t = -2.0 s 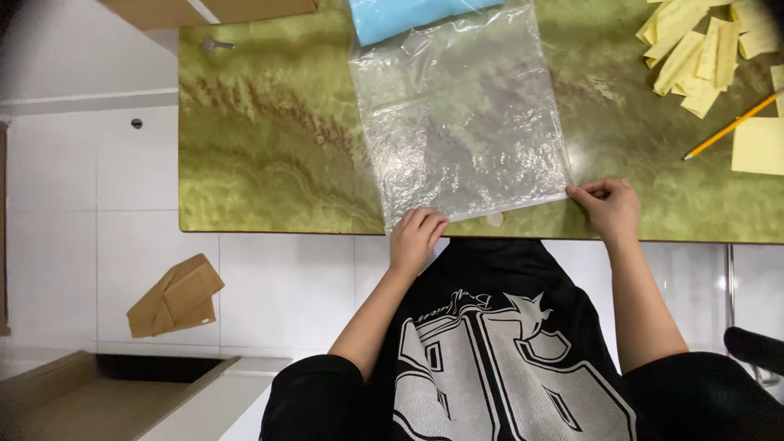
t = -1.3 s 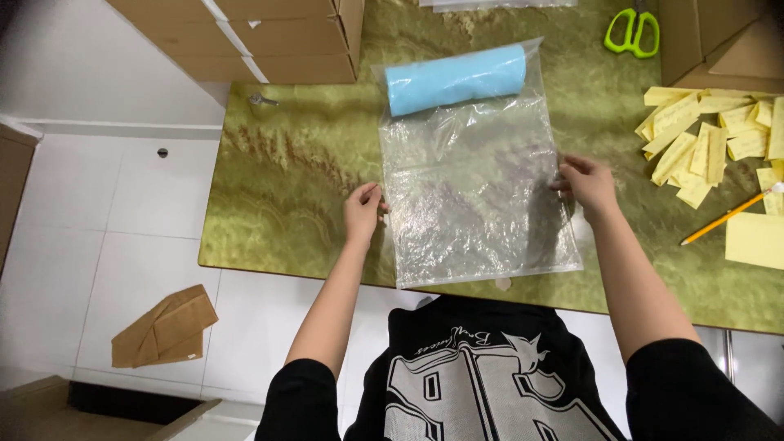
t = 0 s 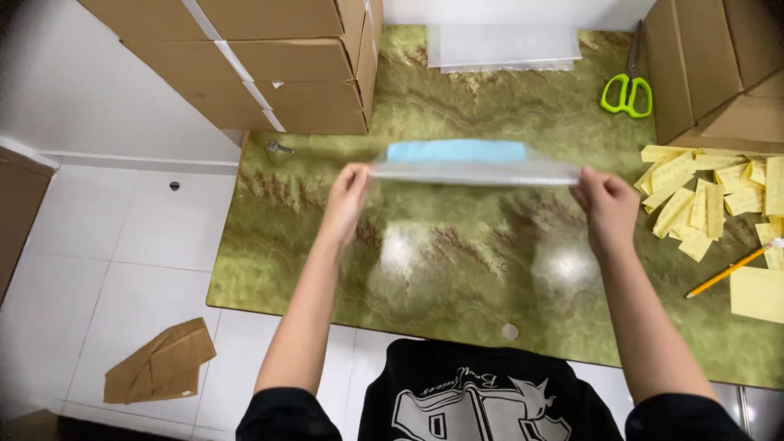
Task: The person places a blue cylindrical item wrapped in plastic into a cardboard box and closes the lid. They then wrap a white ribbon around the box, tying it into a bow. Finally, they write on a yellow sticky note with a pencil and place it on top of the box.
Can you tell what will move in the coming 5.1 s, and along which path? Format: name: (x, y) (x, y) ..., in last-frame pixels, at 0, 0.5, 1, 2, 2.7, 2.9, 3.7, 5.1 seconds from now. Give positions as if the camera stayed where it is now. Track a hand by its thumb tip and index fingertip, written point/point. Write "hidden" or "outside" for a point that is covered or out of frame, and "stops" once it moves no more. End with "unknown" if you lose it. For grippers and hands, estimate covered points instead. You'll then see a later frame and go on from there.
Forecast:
blue roll in clear plastic bag: (466, 163) (456, 219) (466, 220) stops
stack of clear plastic bags: (502, 47) (502, 47) (502, 47) (509, 51) (510, 79) (511, 77) stops
left hand: (366, 171)/(375, 174) (378, 263)/(374, 269) (405, 182)/(403, 179) (455, 152)/(454, 151) (462, 158)/(459, 156) (460, 161)/(458, 156) (427, 267)/(408, 236) (726, 193)/(728, 181)
right hand: (585, 169)/(581, 185) (538, 273)/(548, 275) (564, 180)/(565, 179) (528, 106)/(526, 84) (529, 157)/(534, 129) (526, 155)/(527, 131) (544, 277)/(554, 252) outside

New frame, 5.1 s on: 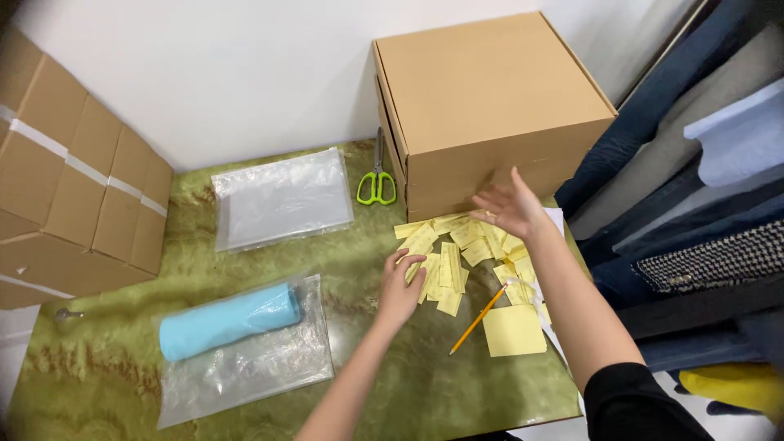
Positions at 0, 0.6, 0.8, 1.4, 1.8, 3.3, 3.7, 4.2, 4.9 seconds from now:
cardboard box with hinged lid: (490, 96) (490, 96) (490, 96) (492, 95) (406, 110) (307, 242) (297, 226) (289, 224) (296, 241)
left hand: (423, 271)/(424, 260) (422, 263)/(424, 253) (421, 263)/(423, 254) (380, 260)/(381, 248) (252, 253)/(257, 231) (125, 284)/(163, 278) (170, 276)/(171, 264) (176, 272)/(163, 247) (271, 248)/(277, 238)
right hand: (514, 165)/(494, 187) (521, 148)/(495, 177) (520, 148)/(498, 177) (481, 135)/(489, 174) (377, 202)/(380, 212) (247, 295)/(245, 314) (225, 143)/(233, 147) (245, 139)/(253, 140) (340, 187)/(341, 176)

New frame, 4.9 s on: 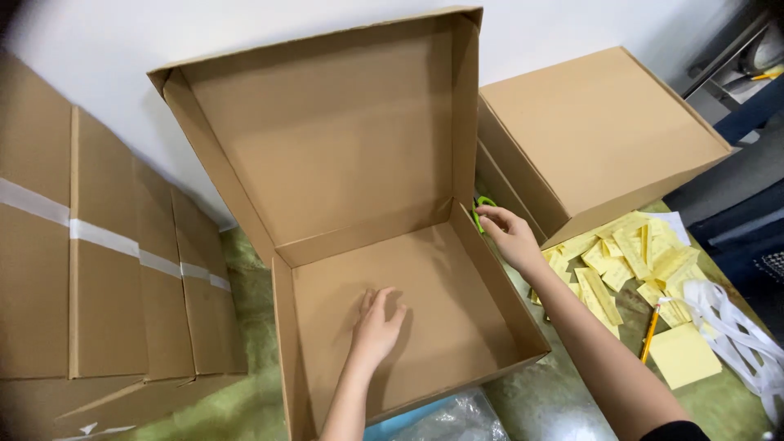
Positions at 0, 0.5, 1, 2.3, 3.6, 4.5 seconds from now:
blue roll in clear plastic bag: (441, 423) (441, 423) (441, 423) (404, 433) outside outside
cardboard box with hinged lid: (386, 282) (393, 265) (392, 268) (401, 265) stops
left hand: (405, 306)/(397, 290) (401, 336)/(394, 317) (362, 409)/(362, 389) outside outside outside
right hand: (482, 220)/(477, 206) (478, 274)/(477, 259) (492, 359)/(501, 334) (497, 428)/(503, 424) outside outside/(403, 430)

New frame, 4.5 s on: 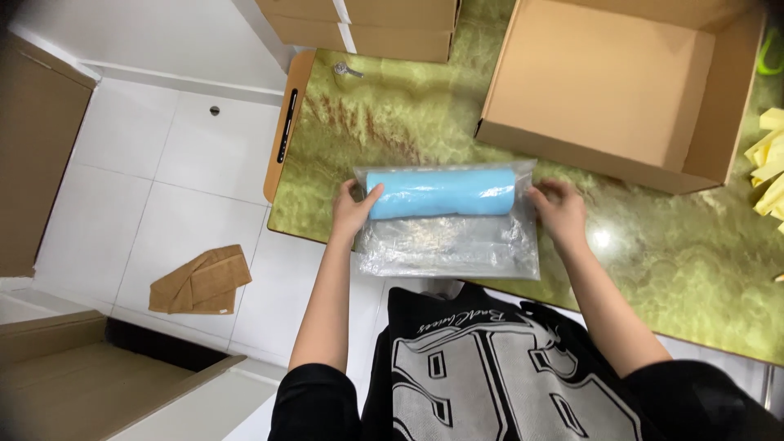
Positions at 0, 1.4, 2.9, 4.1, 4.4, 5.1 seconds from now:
blue roll in clear plastic bag: (446, 218) (631, 75) (596, 97) hidden hidden hidden
cardboard box with hinged lid: (606, 86) (606, 86) (613, 65) (601, 96) (597, 99) (613, 91)
left hand: (385, 187)/(356, 182) (583, 13)/(544, 9) (480, 105)/(479, 93) (492, 137)/(479, 112) (493, 122)/(479, 108) (508, 86)/(489, 87)
right hand: (526, 190)/(540, 180) (740, 67)/(741, 64) outside (658, 226)/(655, 230) (728, 206)/(727, 205) (740, 144)/(732, 143)

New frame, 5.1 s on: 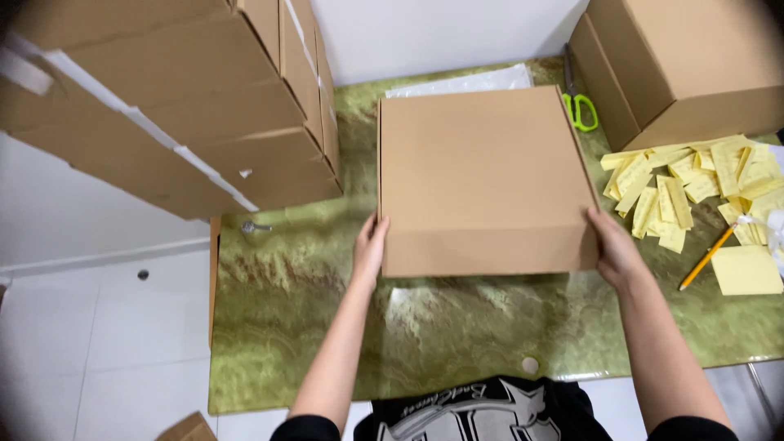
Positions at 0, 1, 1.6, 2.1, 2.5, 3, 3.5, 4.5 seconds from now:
cardboard box with hinged lid: (484, 178) (520, 86) (497, 92) (487, 147) (482, 166) (527, 239) (508, 256) (513, 249)
left hand: (390, 219)/(379, 215) (341, 95)/(355, 88) (394, 103)/(357, 83) (351, 141)/(385, 145) (386, 189)/(384, 194) (427, 264)/(419, 262) (435, 273)/(422, 274) outside
right hand: (587, 204)/(584, 199) (678, 56)/(656, 61) (592, 106)/(631, 58) (634, 143)/(582, 147) (581, 191)/(581, 197) (633, 299)/(621, 292) (649, 313)/(634, 305) outside

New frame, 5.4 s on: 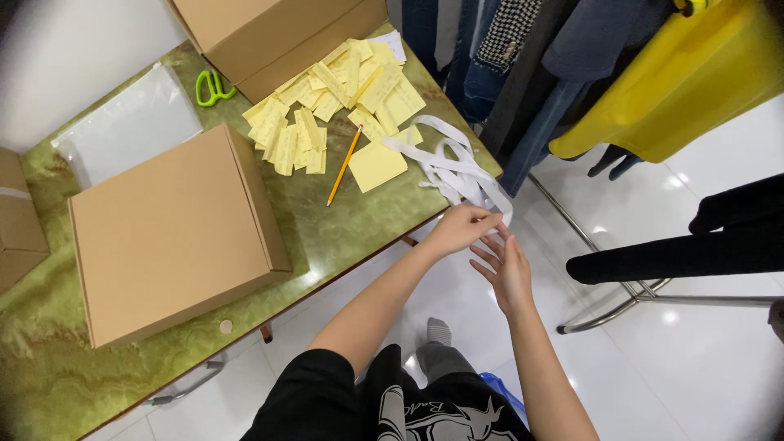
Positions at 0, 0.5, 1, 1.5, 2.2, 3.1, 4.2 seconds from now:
white ribbon: (459, 172) (414, 240) (292, 311) (209, 352) (154, 399) (139, 384) (179, 234)
left hand: (504, 217)/(504, 227) (347, 237)/(360, 263) (93, 391)/(119, 432) (162, 431)/(165, 394) outside outside (76, 266)/(75, 283)
right hand: (513, 236)/(495, 228) (482, 209)/(475, 212) (412, 241)/(408, 239) (145, 422)/(143, 399) outside (129, 412)/(142, 408) (238, 199)/(249, 196)

